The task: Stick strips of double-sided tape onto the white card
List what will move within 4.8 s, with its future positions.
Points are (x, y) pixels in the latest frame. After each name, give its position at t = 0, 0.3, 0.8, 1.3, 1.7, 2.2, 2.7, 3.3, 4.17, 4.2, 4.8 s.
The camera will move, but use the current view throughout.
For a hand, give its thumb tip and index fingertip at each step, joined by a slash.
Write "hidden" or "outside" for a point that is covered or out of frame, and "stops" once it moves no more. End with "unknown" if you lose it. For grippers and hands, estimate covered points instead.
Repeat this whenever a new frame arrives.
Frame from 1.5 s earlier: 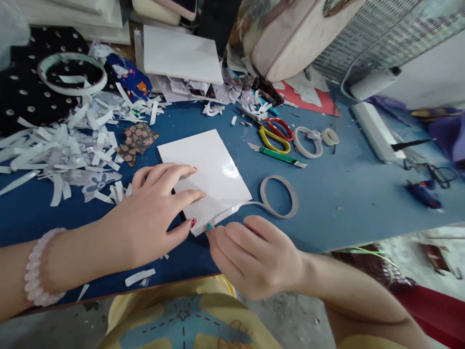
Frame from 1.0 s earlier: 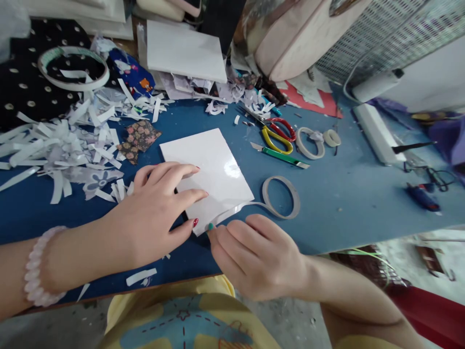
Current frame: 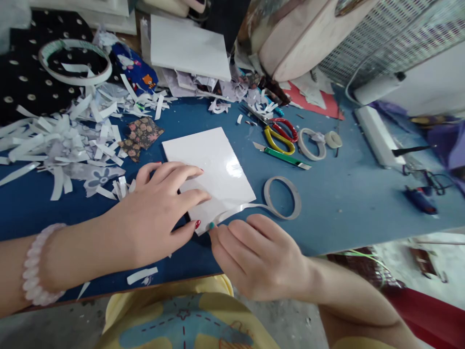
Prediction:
thin roll of double-sided tape: (283, 198) (283, 198) (283, 198) (283, 198) (285, 190) (290, 195) (285, 192) (277, 190) (275, 190) (275, 190) (279, 190)
left hand: (190, 213)/(205, 201) (190, 212)/(205, 201) (192, 219)/(203, 235) (178, 222)/(199, 239) (172, 227)/(201, 233) (179, 237)/(200, 233) (178, 240)/(200, 232) (180, 239)/(198, 232) (181, 240)/(200, 232) (180, 240)/(199, 232) (178, 227)/(193, 230)
right hand: (215, 245)/(216, 246) (215, 244)/(216, 248) (217, 242)/(215, 242) (233, 216)/(234, 212) (251, 209)/(246, 216) (256, 205)/(243, 203) (239, 215)/(247, 227) (236, 209)/(245, 219) (233, 208)/(240, 218) stops

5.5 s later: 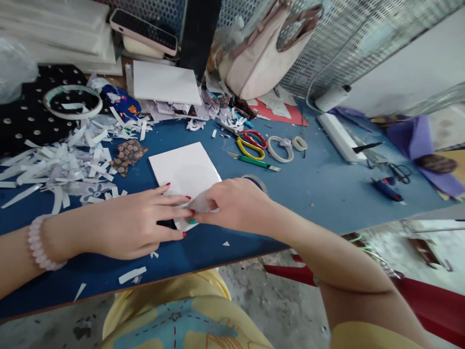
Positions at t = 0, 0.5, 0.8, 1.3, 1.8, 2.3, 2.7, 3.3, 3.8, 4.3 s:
thin roll of double-sided tape: (252, 190) (264, 192) (274, 194) (255, 188) hidden hidden hidden hidden hidden hidden
left hand: (165, 238)/(183, 239) (161, 233)/(193, 230) (160, 233)/(192, 227) (198, 218)/(211, 210) (206, 216)/(217, 181) (206, 216)/(219, 183) (210, 215)/(227, 190) (213, 216)/(226, 190) stops

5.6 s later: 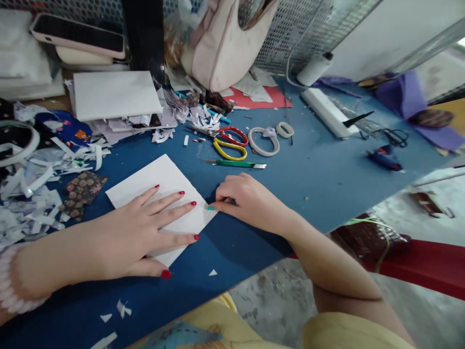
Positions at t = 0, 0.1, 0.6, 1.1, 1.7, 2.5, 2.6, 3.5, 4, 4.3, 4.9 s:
white square card: (163, 207) (163, 206) (160, 209) (157, 214) (157, 214) (170, 186) (154, 183) (133, 192) (131, 188) stops
thin roll of double-sided tape: hidden hidden hidden hidden (249, 201) (248, 217) (252, 216) (231, 216) stops
green utility knife: (236, 164) (236, 164) (236, 164) (236, 164) (236, 164) (236, 164) (236, 164) (236, 164) (217, 164) (217, 166) (213, 178)
left hand: (170, 274)/(197, 241) (168, 273)/(196, 242) (161, 269)/(195, 243) (153, 292)/(194, 244) (156, 278)/(184, 231) (123, 189)/(126, 152) (89, 181)/(99, 130) (118, 166)/(118, 150) (163, 220)/(183, 204) (163, 218)/(182, 199) (164, 218)/(182, 199)
right hand: (208, 204)/(220, 208) (207, 204)/(219, 207) (203, 207)/(216, 207) (202, 208)/(213, 204) (204, 238)/(188, 209) (244, 222)/(209, 197) (251, 246)/(209, 206) (216, 218)/(205, 200) (226, 165)/(220, 166) (223, 172)/(212, 168) (209, 186)/(209, 187)

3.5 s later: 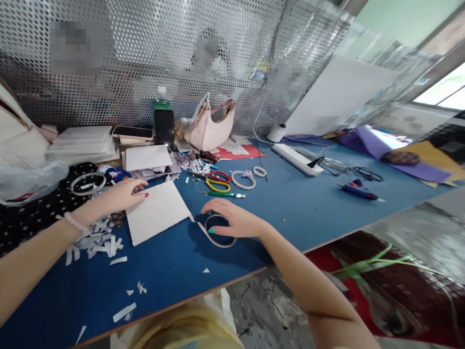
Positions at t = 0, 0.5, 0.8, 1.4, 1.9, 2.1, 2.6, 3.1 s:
green utility knife: (223, 195) (212, 195) (211, 195) (208, 203) (204, 207) (205, 207) (210, 199) (225, 202)
left hand: (151, 193)/(150, 186) (174, 230)/(188, 220) stops
right hand: (210, 228)/(202, 215) (219, 196)/(215, 197) (215, 199)/(208, 198) (205, 208)/(207, 211) (208, 206)/(206, 209) (209, 206)/(208, 209) (213, 198)/(206, 195) (210, 220)/(212, 227)

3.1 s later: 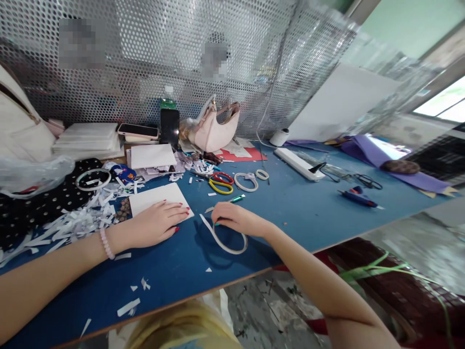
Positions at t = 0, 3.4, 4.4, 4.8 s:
white square card: (161, 207) (164, 210) (163, 224) (181, 228)
thin roll of double-sided tape: (230, 236) (105, 170) stops
green utility knife: (230, 202) (230, 202) (218, 207) (219, 200)
left hand: (177, 228)/(190, 218) (154, 240)/(164, 200) (138, 253)/(169, 215) (156, 252)/(187, 223)

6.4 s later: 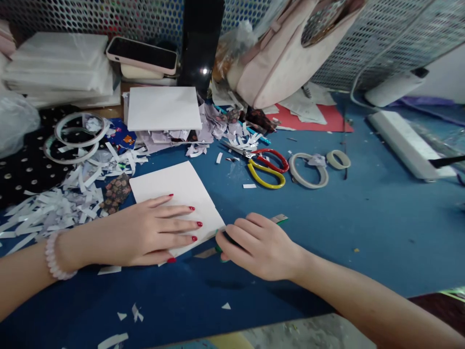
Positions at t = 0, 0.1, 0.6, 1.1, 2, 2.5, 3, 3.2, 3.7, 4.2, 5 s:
green utility knife: (240, 238) (240, 237) (241, 239) (239, 239) (241, 237) (245, 238) (251, 238) (255, 238) (262, 237) (272, 237) (257, 251)
left hand: (175, 257)/(194, 244) (169, 261)/(191, 244) (161, 243)/(197, 242) (169, 244)/(200, 241) (174, 246)/(202, 240) (173, 245)/(200, 242) (173, 245)/(200, 243) (174, 245)/(200, 241) (174, 243)/(199, 240) (175, 244)/(200, 242) (171, 240)/(199, 240)
right hand: (217, 249)/(217, 239) (218, 243)/(220, 239) (217, 239)/(220, 240) (217, 234)/(218, 236) (219, 234)/(221, 234) (222, 238)/(219, 234) (228, 236)/(226, 234) (231, 235)/(231, 233) (238, 231)/(236, 231) (249, 231)/(244, 232) (234, 249)/(232, 246)

